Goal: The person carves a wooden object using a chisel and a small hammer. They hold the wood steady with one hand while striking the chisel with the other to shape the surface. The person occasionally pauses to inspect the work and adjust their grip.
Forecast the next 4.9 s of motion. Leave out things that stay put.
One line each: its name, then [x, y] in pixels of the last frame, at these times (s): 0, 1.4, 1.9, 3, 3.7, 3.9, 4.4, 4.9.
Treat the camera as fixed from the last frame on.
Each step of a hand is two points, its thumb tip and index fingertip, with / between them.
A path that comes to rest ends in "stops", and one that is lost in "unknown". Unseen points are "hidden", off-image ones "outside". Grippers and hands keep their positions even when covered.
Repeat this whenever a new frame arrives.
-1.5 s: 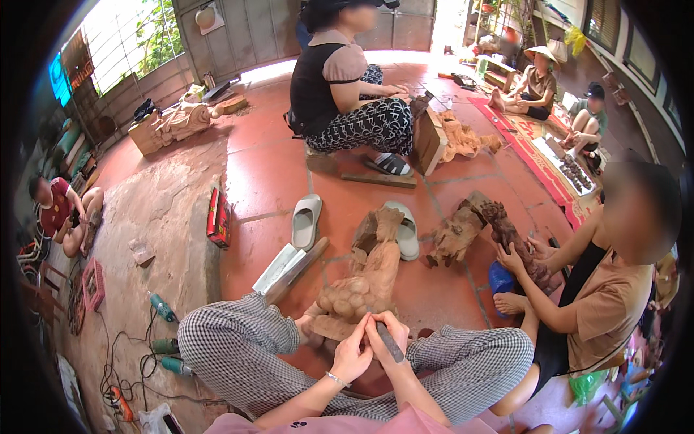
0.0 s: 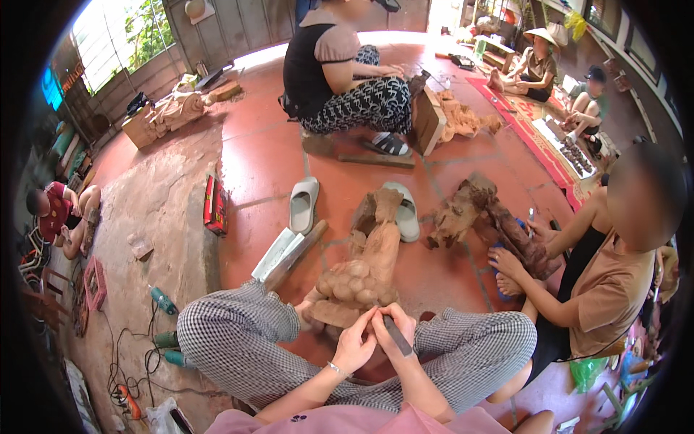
flat metal carving chisel: [395, 333] [369, 335] [369, 340] [358, 334] [394, 329] [386, 328] stops
left hand: [372, 331]/[371, 301] [377, 334]/[380, 328] [375, 337]/[378, 334] [372, 325]/[371, 316] [385, 344]/[372, 309] [368, 330]/[361, 301] [368, 327]/[371, 304] [369, 328]/[369, 302]
right hand: [375, 312]/[378, 313] [373, 321]/[375, 303] [367, 325]/[370, 307] [370, 318]/[369, 300] [373, 310]/[377, 303] stops

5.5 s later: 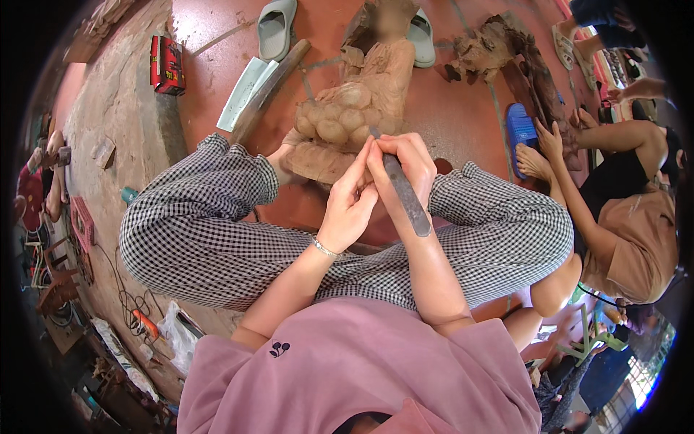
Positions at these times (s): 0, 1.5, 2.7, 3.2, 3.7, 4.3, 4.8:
flat metal carving chisel: [400, 183] [406, 196] [378, 190] [346, 199] [354, 192] [337, 204] [356, 190]
left hand: [373, 188]/[370, 141] [369, 190]/[377, 157] [382, 201]/[363, 158] [352, 187]/[363, 177] [358, 186]/[368, 177] [342, 193]/[351, 184] [361, 187]/[371, 180]
right hand: [376, 147]/[381, 146] [383, 163]/[388, 160] [367, 168]/[367, 147] [358, 172]/[357, 144] [362, 170]/[362, 141] [347, 183]/[342, 156] [359, 165]/[365, 142]

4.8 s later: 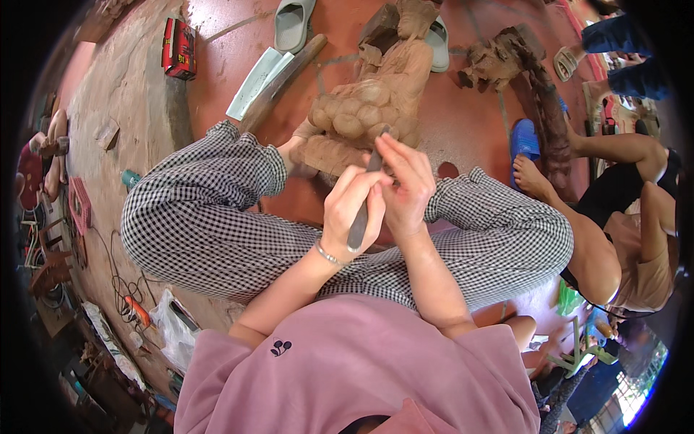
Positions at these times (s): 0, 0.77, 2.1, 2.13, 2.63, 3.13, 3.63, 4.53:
flat metal carving chisel: [368, 188] [368, 189] [383, 212] [391, 213] [366, 190] [356, 191] [354, 182] [378, 185]
left hand: [374, 185]/[384, 179] [374, 188]/[382, 182] [377, 189]/[375, 213] [377, 191]/[376, 209] [384, 190]/[379, 180] [364, 183]/[366, 192] [362, 177]/[366, 187] [390, 197]/[385, 187]
right hand: [371, 163]/[380, 140] [364, 165]/[374, 142] [368, 186]/[366, 162] [372, 182]/[372, 161] [372, 171]/[372, 141] [369, 168]/[373, 145] [368, 165]/[372, 143] [368, 166]/[372, 149]

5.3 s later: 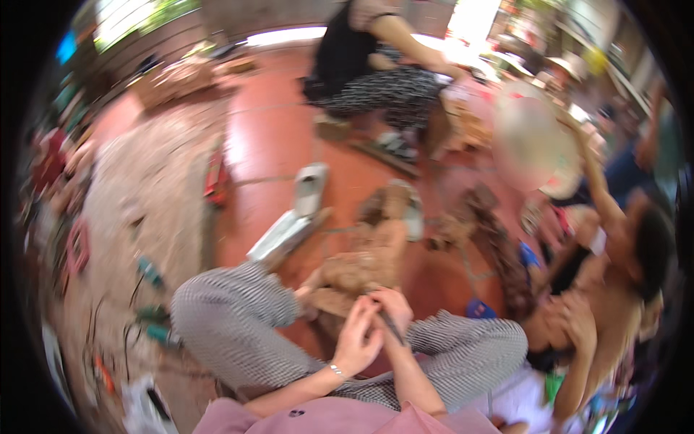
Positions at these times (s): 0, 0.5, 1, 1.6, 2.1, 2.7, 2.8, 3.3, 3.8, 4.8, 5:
flat metal carving chisel: [387, 319] [376, 321] [377, 324] [373, 327] [381, 325] [393, 327] [395, 327] [391, 327] [387, 326] [403, 328] [399, 325]
left hand: [378, 331]/[380, 304] [372, 334]/[370, 305] [371, 333]/[370, 304] [369, 336]/[370, 310] [375, 335]/[378, 310] [384, 337]/[389, 312] [386, 337]/[390, 312] [384, 336]/[388, 310] [380, 336]/[383, 311] [395, 345]/[398, 311] [393, 339]/[395, 308]
right hand: [369, 305]/[373, 296] [361, 310]/[370, 300] [362, 307]/[369, 297] [363, 312]/[369, 305] [366, 307]/[373, 305] [376, 303]/[383, 303] [377, 302]/[383, 302] [375, 302]/[382, 302] [373, 304]/[378, 300] [385, 309]/[390, 306] [381, 305]/[386, 302]

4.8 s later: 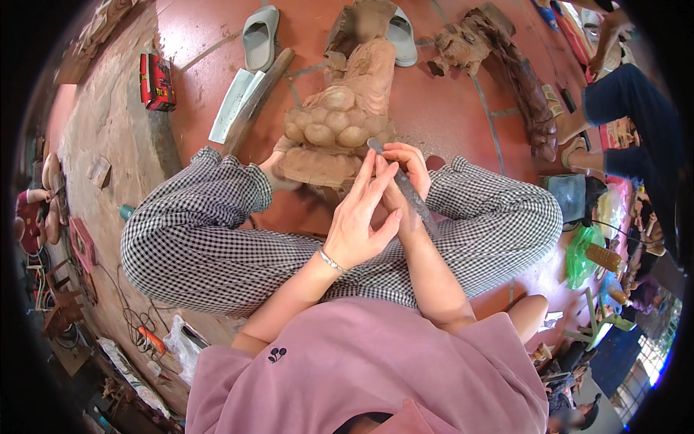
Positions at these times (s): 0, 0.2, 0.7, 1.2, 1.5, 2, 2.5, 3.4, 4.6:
flat metal carving chisel: [404, 187] [399, 181] [405, 194] [370, 200] [370, 204] [376, 200] [375, 192] [416, 162] [371, 182]
left hand: [397, 213]/[393, 164] [393, 204]/[389, 158] [394, 211]/[394, 168] [380, 197]/[383, 187] [378, 203]/[380, 190] [387, 203]/[389, 189] [385, 199]/[387, 186] [337, 182]/[325, 150] [342, 175]/[348, 143]
right hand: [376, 160]/[384, 155] [371, 155]/[377, 150] [372, 166]/[378, 161] [367, 177]/[370, 156] [364, 178]/[365, 162] [367, 178]/[370, 160] [364, 170]/[372, 153] [394, 145]/[388, 145] [348, 169]/[354, 162]

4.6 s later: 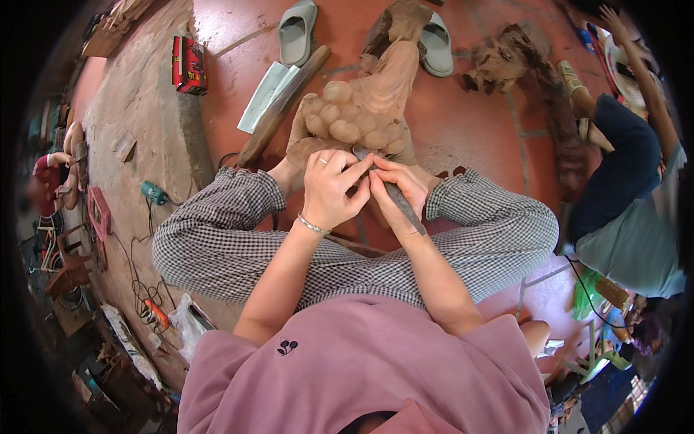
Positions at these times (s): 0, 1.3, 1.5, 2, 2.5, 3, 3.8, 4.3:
flat metal carving chisel: [391, 190] [354, 170] [353, 171] [346, 173] [354, 179] [387, 192] [379, 186] [380, 194]
left hand: [363, 179]/[372, 148] [336, 149]/[338, 124] [333, 149]/[333, 126] [332, 150]/[328, 127] [338, 157]/[337, 131] [357, 174]/[372, 152] [356, 171]/[369, 147] [356, 173]/[365, 148]
right hand: [370, 174]/[376, 168] [339, 160]/[346, 154] [338, 161]/[346, 159] [338, 169]/[344, 165] [349, 179]/[343, 169] [378, 177]/[372, 173] [372, 179]/[368, 171] [369, 183]/[367, 175]

